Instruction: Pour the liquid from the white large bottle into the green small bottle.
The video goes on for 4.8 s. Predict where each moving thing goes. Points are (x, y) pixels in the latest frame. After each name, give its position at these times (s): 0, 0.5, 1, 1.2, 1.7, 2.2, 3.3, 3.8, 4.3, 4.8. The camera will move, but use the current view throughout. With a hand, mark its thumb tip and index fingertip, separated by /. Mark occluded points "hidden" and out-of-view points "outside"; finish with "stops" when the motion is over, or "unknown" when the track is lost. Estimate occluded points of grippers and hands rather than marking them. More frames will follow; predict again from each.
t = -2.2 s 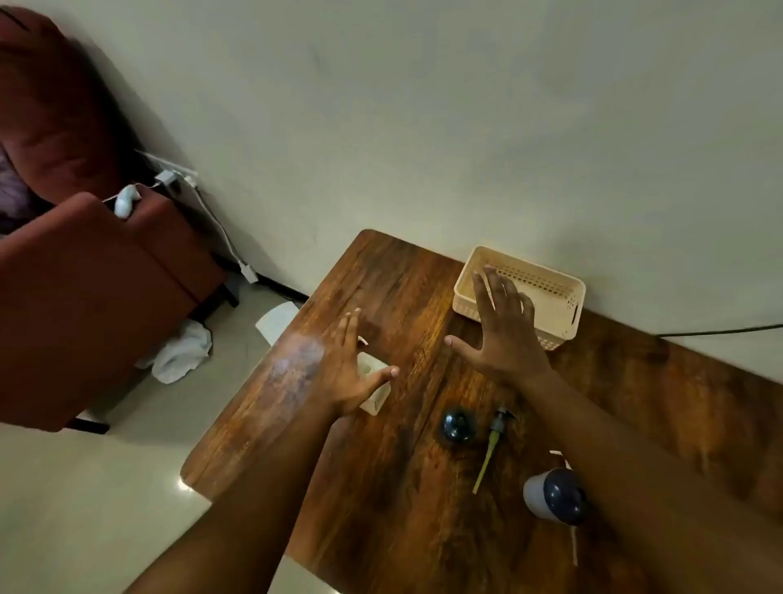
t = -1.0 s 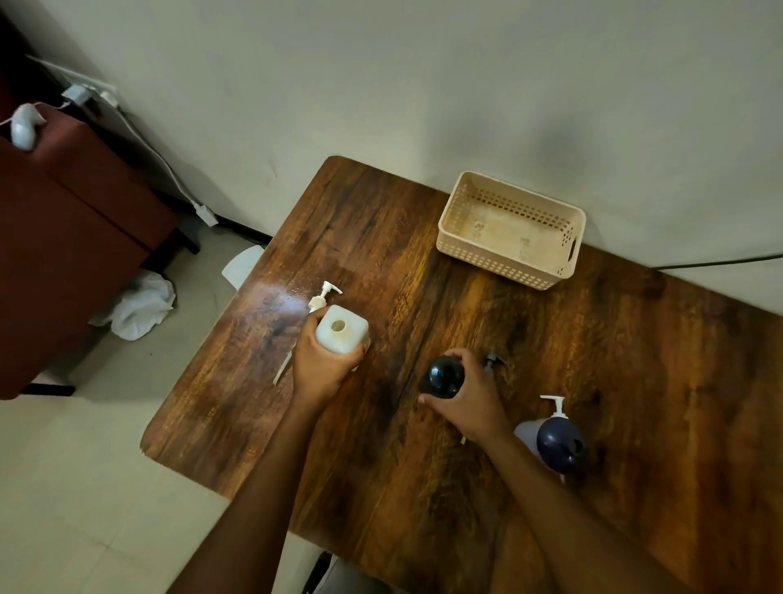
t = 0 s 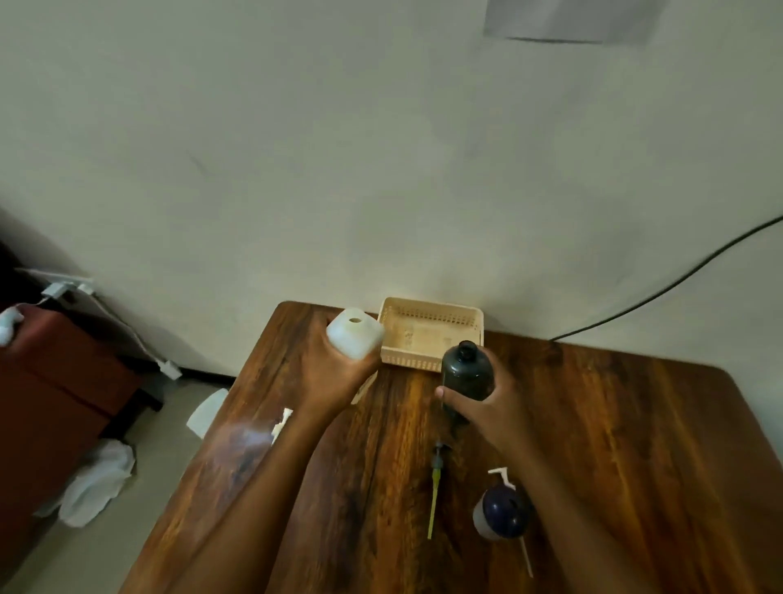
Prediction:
large white bottle: (356, 347) (457, 267) (555, 191) (574, 164) (587, 155) (600, 130) (609, 103) (624, 92) (614, 90) (680, 62)
small green bottle: (466, 380) (592, 307) (722, 226) (756, 221) (773, 222) outside (767, 239) (759, 232) (760, 232) (766, 229)
left hand: (387, 352)/(344, 325) (489, 280)/(464, 228) (601, 205)/(595, 143) (622, 184)/(621, 119) (637, 183)/(641, 120) (660, 170)/(650, 120) (627, 166)/(653, 115) (632, 168)/(648, 114) (621, 161)/(645, 109) (691, 150)/(680, 103)
right hand: (435, 391)/(467, 344) (537, 317)/(562, 272) (616, 246)/(656, 168) (636, 243)/(675, 158) (641, 240)/(696, 147) (650, 243)/(709, 157) (639, 245)/(699, 160) (635, 238)/(695, 153) (637, 238)/(694, 153) (648, 239)/(700, 154)

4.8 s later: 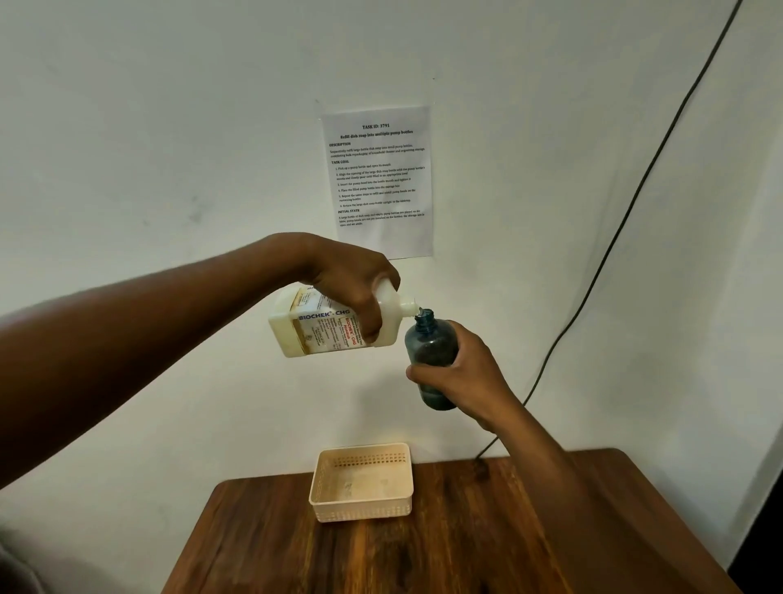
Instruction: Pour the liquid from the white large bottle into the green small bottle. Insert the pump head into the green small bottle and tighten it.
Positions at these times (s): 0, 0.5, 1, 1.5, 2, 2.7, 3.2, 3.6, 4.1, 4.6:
large white bottle: (341, 318) (339, 319) (337, 317) (336, 317) (336, 316) (336, 315) (333, 317) (324, 333) (315, 388) (292, 474)
small green bottle: (433, 360) (433, 362) (432, 363) (430, 365) (432, 366) (430, 366) (427, 363) (413, 357) (400, 379) (370, 434)
left hand: (379, 337)/(387, 313) (378, 339)/(385, 314) (374, 341)/(382, 314) (373, 339)/(383, 312) (374, 336)/(384, 312) (372, 337)/(382, 313) (368, 337)/(376, 313) (363, 339)/(370, 314) (339, 382)/(336, 355) (318, 478)/(308, 445)
right hand: (409, 371)/(424, 325) (408, 372)/(424, 325) (406, 373)/(422, 327) (404, 374)/(422, 327) (405, 376)/(422, 328) (403, 377)/(421, 330) (401, 372)/(417, 328) (383, 363)/(406, 321) (369, 383)/(397, 346) (337, 440)/(371, 404)

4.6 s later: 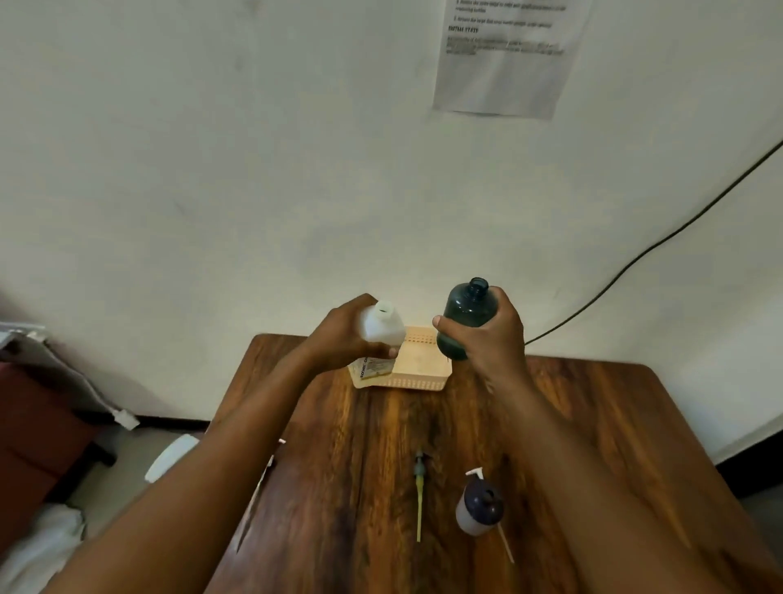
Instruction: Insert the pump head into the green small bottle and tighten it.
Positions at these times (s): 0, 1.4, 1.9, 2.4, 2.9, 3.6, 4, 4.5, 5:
large white bottle: (377, 344) (342, 431) (355, 432) stops
small green bottle: (466, 318) (458, 359) (515, 369) (526, 383) (503, 328) (470, 256) (480, 245) (492, 247) (500, 229)
green pump head with yellow tube: (420, 480) (420, 480) (420, 480) (425, 480) (415, 373) (461, 99) (536, 31) (567, 57) (559, 126)
left hand: (398, 351)/(384, 317) (362, 454)/(352, 400) (433, 449)/(422, 415) (429, 461)/(427, 453) (423, 367)/(415, 350) (466, 94)/(449, 60) (538, 23)/outside (571, 44)/outside (548, 147)/(541, 99)
right hand: (430, 319)/(468, 287) (430, 361)/(461, 332) (487, 370)/(521, 343) (498, 383)/(528, 358) (473, 332)/(501, 302) (439, 253)/(463, 219) (447, 240)/(476, 202) (456, 237)/(490, 200) (468, 209)/(497, 182)

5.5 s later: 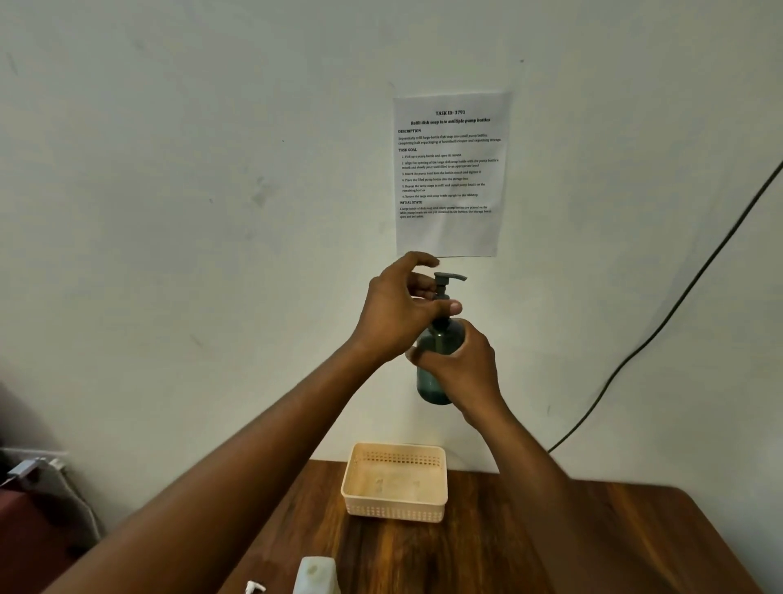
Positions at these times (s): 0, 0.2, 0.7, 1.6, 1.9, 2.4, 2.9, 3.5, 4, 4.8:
small green bottle: (439, 360) (445, 358) (444, 357) (448, 350) (453, 345) (458, 344) (464, 340) (477, 333) stops
green pump head with yellow tube: (442, 296) (450, 295) (449, 294) (451, 278) (462, 273) (466, 268) (477, 261) (491, 251) stops
left hand: (457, 304)/(437, 265) (446, 290)/(424, 281) (435, 304)/(445, 298) (462, 287)/(446, 283) (447, 286)/(466, 275) (457, 285)/(472, 275) (465, 277)/(477, 266) (476, 269)/(494, 258) (479, 266)/(489, 257) (476, 263)/(494, 251)
right hand: (409, 343)/(437, 319) (414, 342)/(442, 317) (413, 344)/(441, 319) (414, 333)/(446, 305) (420, 332)/(446, 303) (423, 332)/(446, 301) (431, 326)/(450, 296) (441, 319)/(464, 285) (441, 321)/(461, 289) (443, 324)/(458, 289)

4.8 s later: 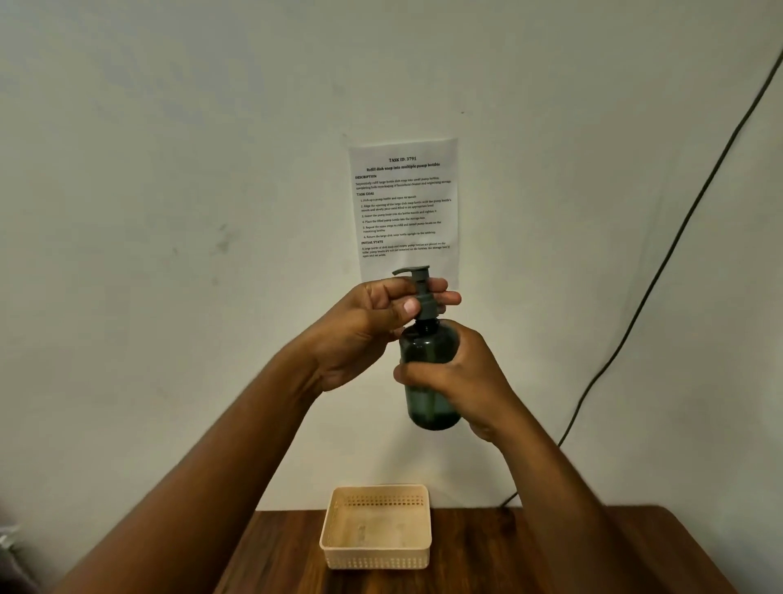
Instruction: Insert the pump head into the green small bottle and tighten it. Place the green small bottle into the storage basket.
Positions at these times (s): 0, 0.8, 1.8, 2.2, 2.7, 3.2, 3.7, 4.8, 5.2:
small green bottle: (431, 375) (431, 369) (432, 382) (416, 385) (369, 405) (357, 436) (347, 477) (344, 504) (344, 505)
green pump head with yellow tube: (423, 294) (424, 288) (429, 298) (411, 312) (362, 355) (353, 401) (348, 455) (341, 481) (340, 479)
left hand: (421, 305)/(440, 291) (440, 293)/(426, 293) (430, 299)/(444, 299) (375, 306)/(383, 291) (329, 375)/(313, 337) (325, 420)/(313, 390) (318, 456)/(308, 427) (312, 488)/(299, 461) (337, 501)/(324, 469)
right hand: (394, 367)/(409, 329) (391, 361)/(414, 325) (400, 379)/(404, 346) (381, 380)/(391, 347) (332, 404)/(356, 373) (328, 440)/(352, 409) (329, 486)/(345, 459) (332, 514)/(353, 478) (362, 515)/(384, 479)

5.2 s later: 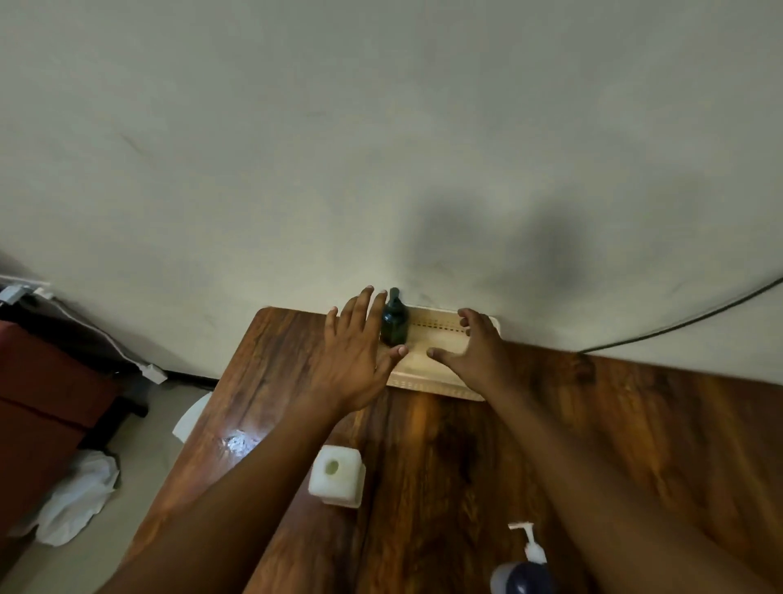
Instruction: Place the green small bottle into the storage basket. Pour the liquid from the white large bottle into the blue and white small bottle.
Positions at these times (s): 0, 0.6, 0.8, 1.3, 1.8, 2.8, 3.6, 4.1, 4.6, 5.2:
large white bottle: (336, 476) (336, 476) (336, 476) (336, 476) (336, 476) (392, 410) (653, 214) outside outside outside
blue and white small bottle: (524, 581) (524, 581) (524, 581) (520, 579) (496, 531) (548, 453) outside outside outside outside
left hand: (402, 340)/(381, 292) (525, 498)/(487, 417) (522, 513)/(481, 431) (473, 496)/(440, 424) (349, 513)/(304, 441) (416, 434)/(403, 367) outside/(755, 88) unknown
right hand: (426, 351)/(458, 312) (571, 545)/(591, 468) outside/(567, 526) outside/(524, 550) (472, 569)/(497, 505) (512, 474)/(560, 410) outside unknown

